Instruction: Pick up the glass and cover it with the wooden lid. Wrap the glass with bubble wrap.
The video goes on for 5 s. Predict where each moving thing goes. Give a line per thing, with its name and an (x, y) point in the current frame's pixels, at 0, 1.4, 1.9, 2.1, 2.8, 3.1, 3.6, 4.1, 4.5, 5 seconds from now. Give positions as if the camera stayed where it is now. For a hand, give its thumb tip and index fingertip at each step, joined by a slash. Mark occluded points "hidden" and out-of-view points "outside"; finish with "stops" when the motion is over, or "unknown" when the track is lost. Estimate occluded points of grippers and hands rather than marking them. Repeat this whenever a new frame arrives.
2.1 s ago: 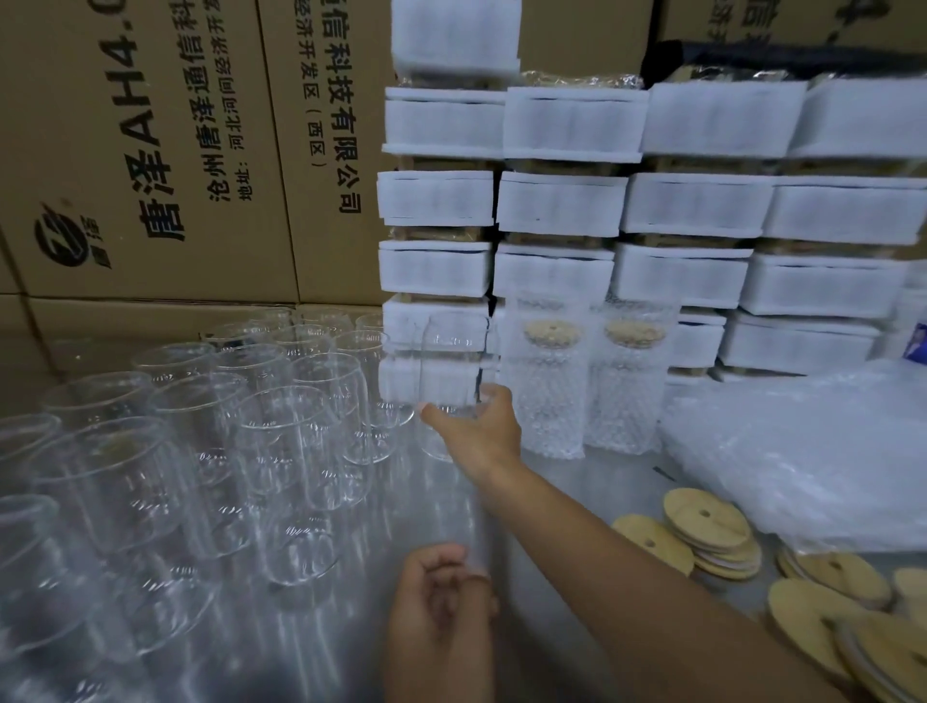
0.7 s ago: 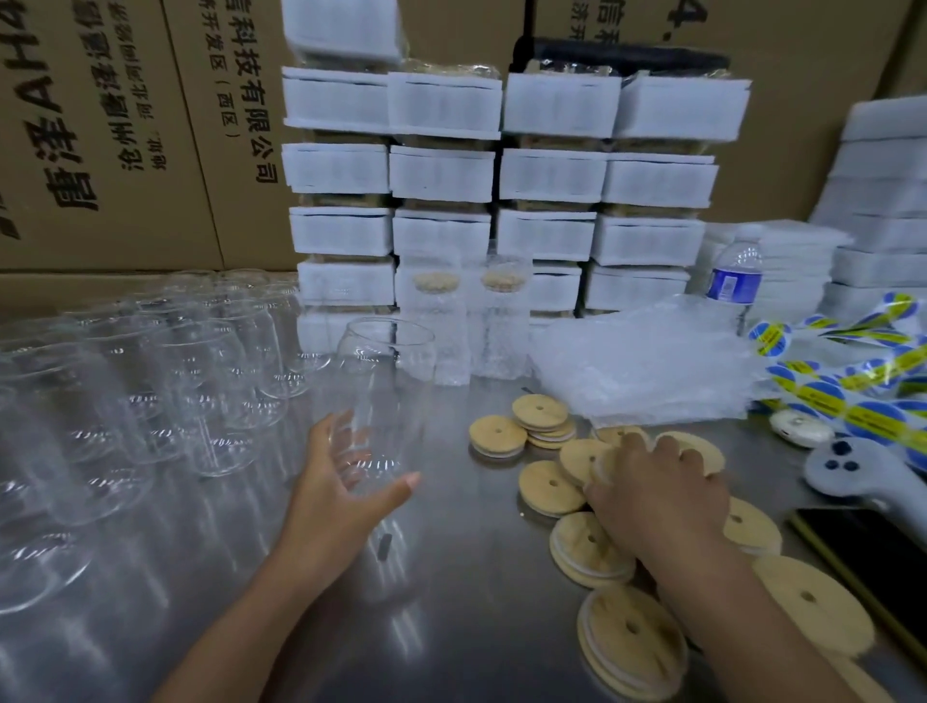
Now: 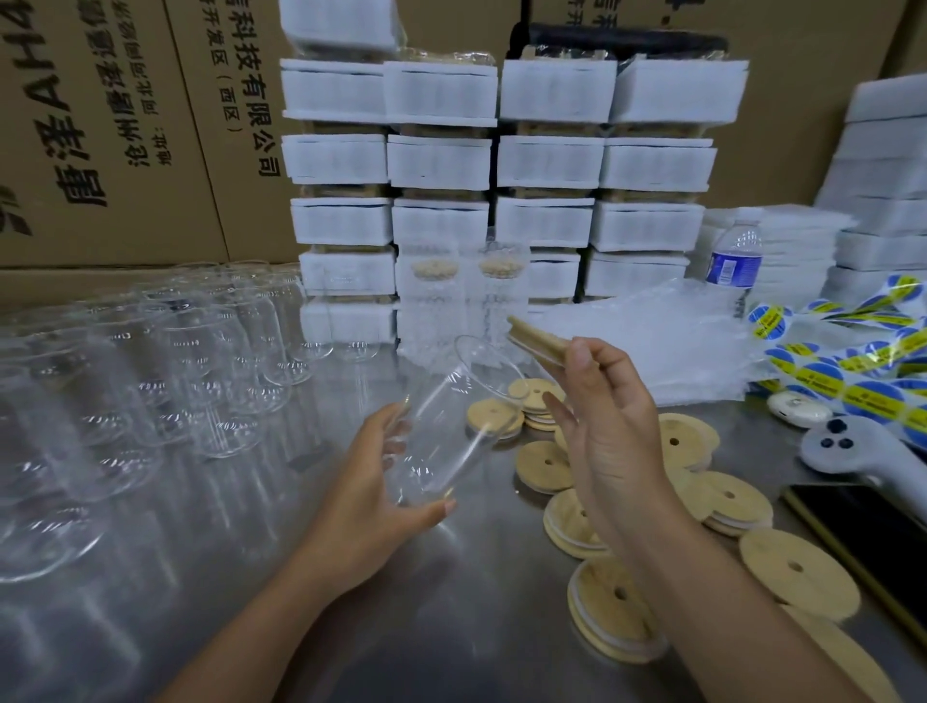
clear drinking glass: (452, 420) (441, 411) (411, 396) (406, 391) (332, 351) (346, 357) (503, 409) (621, 353) (628, 346) (565, 373)
round wooden lid: (542, 344) (449, 327) (412, 314) (405, 308) (308, 254) (329, 260) (522, 323) (681, 290) (705, 291) (616, 305)
bubble wrap pouch: hidden hidden (638, 341) (634, 342) (516, 435) (474, 489) (451, 512) (442, 497) (432, 496) (448, 468)
left hand: (452, 506)/(413, 407) (467, 498)/(424, 413) (445, 476)/(396, 400) (441, 467)/(393, 394) (410, 422)/(342, 357) (415, 431)/(347, 358) (525, 515)/(430, 375) (486, 495)/(468, 488) (452, 472)/(445, 483) (432, 430)/(443, 427)
right hand: (574, 353)/(564, 347) (526, 319)/(518, 281) (577, 382)/(600, 344) (592, 368)/(597, 365) (423, 453)/(435, 456) (411, 459)/(430, 417) (470, 440)/(492, 365) (596, 337)/(645, 328) (611, 332)/(640, 330) (548, 379)/(553, 356)

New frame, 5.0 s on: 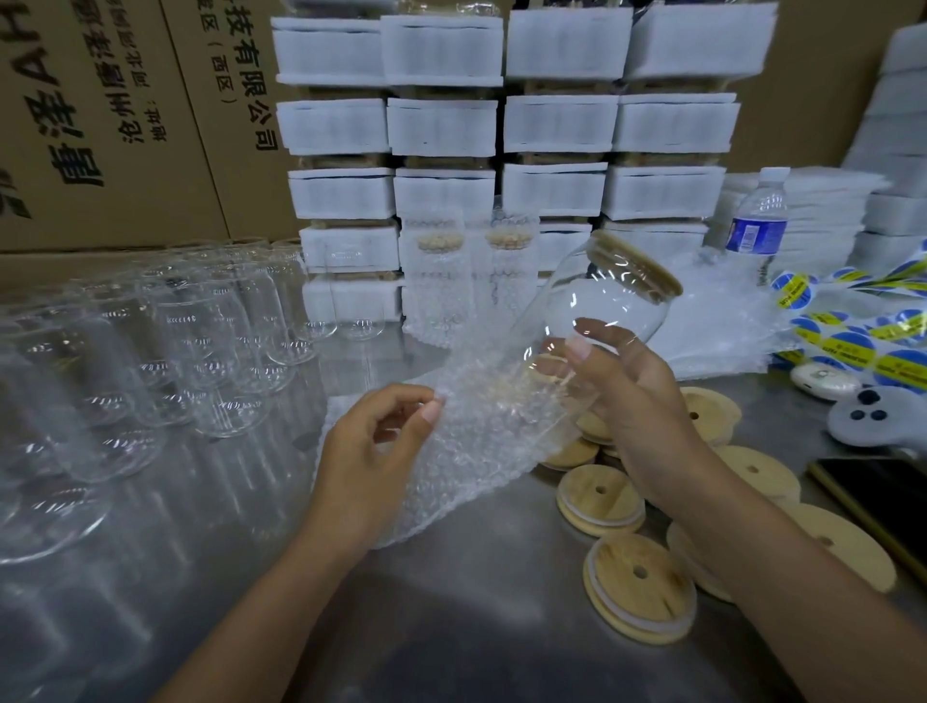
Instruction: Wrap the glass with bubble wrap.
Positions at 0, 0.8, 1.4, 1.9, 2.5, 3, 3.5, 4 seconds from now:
clear drinking glass: (579, 341) (488, 379) (394, 378) (422, 391) (458, 422) (453, 418) (467, 424) (522, 383)
round wooden lid: (636, 265) (543, 313) (387, 302) (408, 296) (470, 338) (458, 329) (481, 337) (546, 301)
bubble wrap pouch: (456, 442) (417, 409) (413, 392) (425, 406) (439, 405) (430, 394) (441, 399) (502, 360)
left hand: (439, 403)/(450, 399) (503, 459)/(417, 348) (444, 400)/(376, 350) (419, 362)/(411, 344) (417, 386)/(411, 319) (427, 380)/(405, 315) (417, 404)/(402, 333) (465, 417)/(475, 395)
right hand: (562, 347)/(566, 324) (500, 402)/(482, 359) (484, 390)/(517, 301) (425, 451)/(444, 352) (441, 439)/(483, 341) (440, 432)/(478, 321) (433, 455)/(487, 340) (468, 392)/(532, 326)

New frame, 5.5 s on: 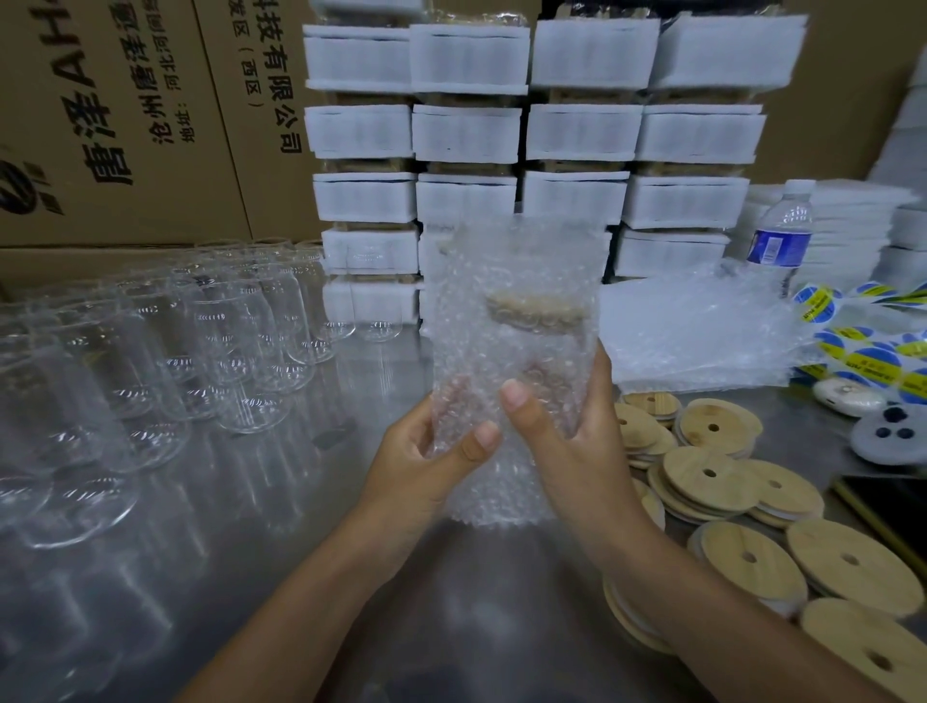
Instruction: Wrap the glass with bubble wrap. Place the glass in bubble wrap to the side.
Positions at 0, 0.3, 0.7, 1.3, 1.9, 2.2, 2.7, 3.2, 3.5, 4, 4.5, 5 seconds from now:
clear drinking glass: (529, 399) (508, 395) (499, 382) (505, 388) (519, 395) (547, 297) (536, 276) (539, 309) stops
round wooden lid: (536, 310) (511, 303) (502, 283) (515, 291) (530, 301) (565, 208) (544, 212) (545, 257) (540, 256) stops
bubble wrap pouch: (514, 371) (503, 373) (480, 360) (486, 369) (503, 366) (530, 264) (525, 258) (531, 295) stops
clear drinking glass: (377, 291) (377, 291) (377, 291) (377, 291) (377, 291) (377, 291) (377, 291) (377, 291) (377, 291) (377, 291) (382, 295) (388, 306)
left hand: (508, 432)/(493, 384) (500, 429)/(504, 391) (449, 399)/(467, 397) (418, 381)/(435, 431) (449, 381)/(476, 397) (442, 385)/(436, 370) (409, 402)/(408, 391) (417, 402)/(424, 393) (415, 400)/(420, 389) (412, 414)/(420, 405) (406, 404)/(408, 397) (384, 415)/(392, 405)
right hand: (499, 389)/(555, 313) (509, 379)/(529, 316) (556, 342)/(555, 275) (532, 353)/(546, 297) (494, 400)/(523, 326) (516, 289)/(556, 237) (498, 257)/(553, 220) (510, 296)/(570, 263) (503, 299)/(571, 262) (382, 241)/(401, 211) (349, 290)/(416, 271) (359, 305)/(407, 289)

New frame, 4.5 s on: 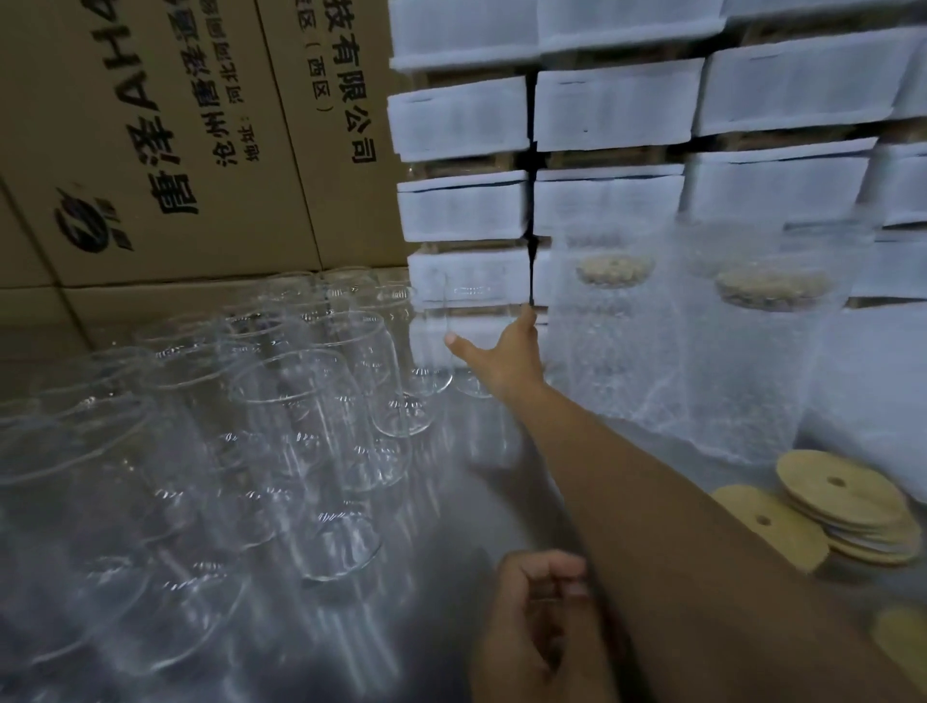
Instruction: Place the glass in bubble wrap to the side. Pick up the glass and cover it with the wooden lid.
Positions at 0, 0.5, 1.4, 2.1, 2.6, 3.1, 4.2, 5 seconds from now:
clear drinking glass: (482, 336) (493, 352) outside (799, 667) (805, 649) (859, 689) outside (599, 570)
round wooden lid: outside outside outside outside outside hidden outside (559, 398)
left hand: (590, 567)/(611, 576) (529, 554)/(551, 552) outside/(727, 581) outside/(691, 574) outside/(693, 566) outside/(742, 591) outside/(768, 614) (753, 676)/(526, 506)
right hand: (443, 333)/(526, 302) (457, 354)/(517, 328) outside/(824, 564) outside outside outside unknown

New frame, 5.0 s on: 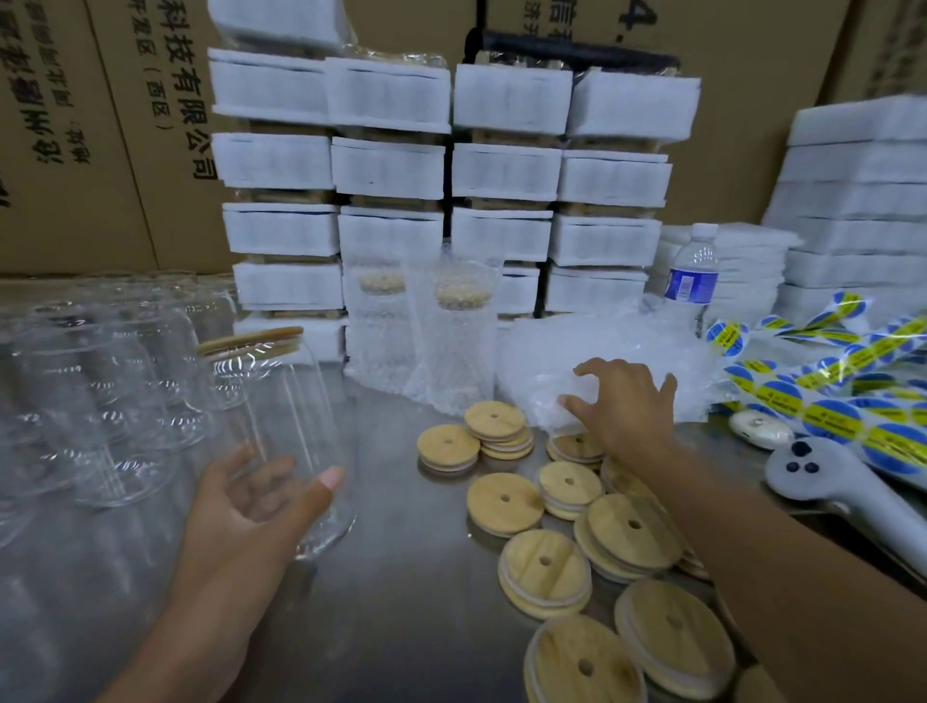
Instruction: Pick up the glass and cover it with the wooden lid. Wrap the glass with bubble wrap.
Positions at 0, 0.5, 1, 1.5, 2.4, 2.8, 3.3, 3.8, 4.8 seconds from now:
clear drinking glass: (282, 446) (271, 446) (248, 429) (209, 418) (468, 462) (522, 435) (510, 430) (516, 425) (494, 435)
round wooden lid: (251, 344) (233, 341) (177, 317) (121, 306) (487, 371) (558, 372) (563, 368) (584, 365) (571, 409)
bubble wrap pouch: (608, 362) (600, 345) (422, 370) (335, 551) (242, 596) (222, 604) (257, 573) (279, 562) (311, 553)
left hand: (340, 480)/(267, 430) (326, 472)/(261, 426) (331, 452)/(237, 408) (292, 458)/(195, 390) (462, 559)/(365, 426) (399, 546)/(377, 560) (368, 499)/(364, 530) (359, 480)/(362, 508) (351, 476)/(380, 480)
right hand: (561, 390)/(579, 366) (596, 316)/(594, 326) (454, 324)/(430, 368) (447, 513)/(439, 505) (401, 492)/(472, 408) (465, 453)/(539, 397) (457, 448)/(523, 397) (472, 444)/(521, 390) (510, 421)/(472, 429)

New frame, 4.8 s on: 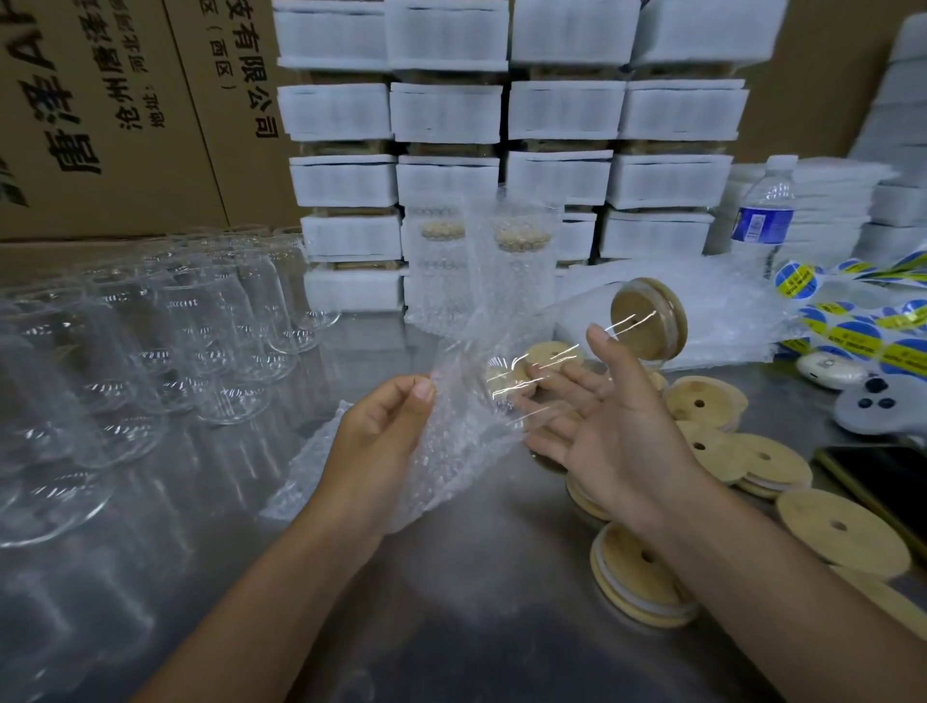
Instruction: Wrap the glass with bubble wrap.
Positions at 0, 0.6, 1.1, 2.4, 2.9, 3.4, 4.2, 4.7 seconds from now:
clear drinking glass: (565, 355) (537, 366) (457, 376) (480, 403) (516, 409) (505, 386) (503, 391) (512, 400)
round wooden lid: (649, 319) (615, 291) (491, 322) (485, 314) (532, 317) (521, 289) (507, 289) (527, 306)
bubble wrap pouch: (413, 442) (418, 431) (393, 419) (477, 386) (500, 387) (489, 360) (473, 373) (489, 363)
left hand: (439, 385)/(461, 393) (536, 482)/(480, 360) (522, 425)/(417, 320) (489, 307)/(481, 286) (466, 367)/(448, 294) (485, 420)/(475, 390) (459, 423)/(462, 395) (472, 432)/(473, 387)
right hand: (585, 337)/(541, 354) (520, 377)/(535, 348) (485, 407)/(471, 361) (466, 393)/(524, 286) (495, 390)/(553, 305) (530, 360)/(544, 300) (511, 358)/(519, 304) (497, 385)/(528, 307)

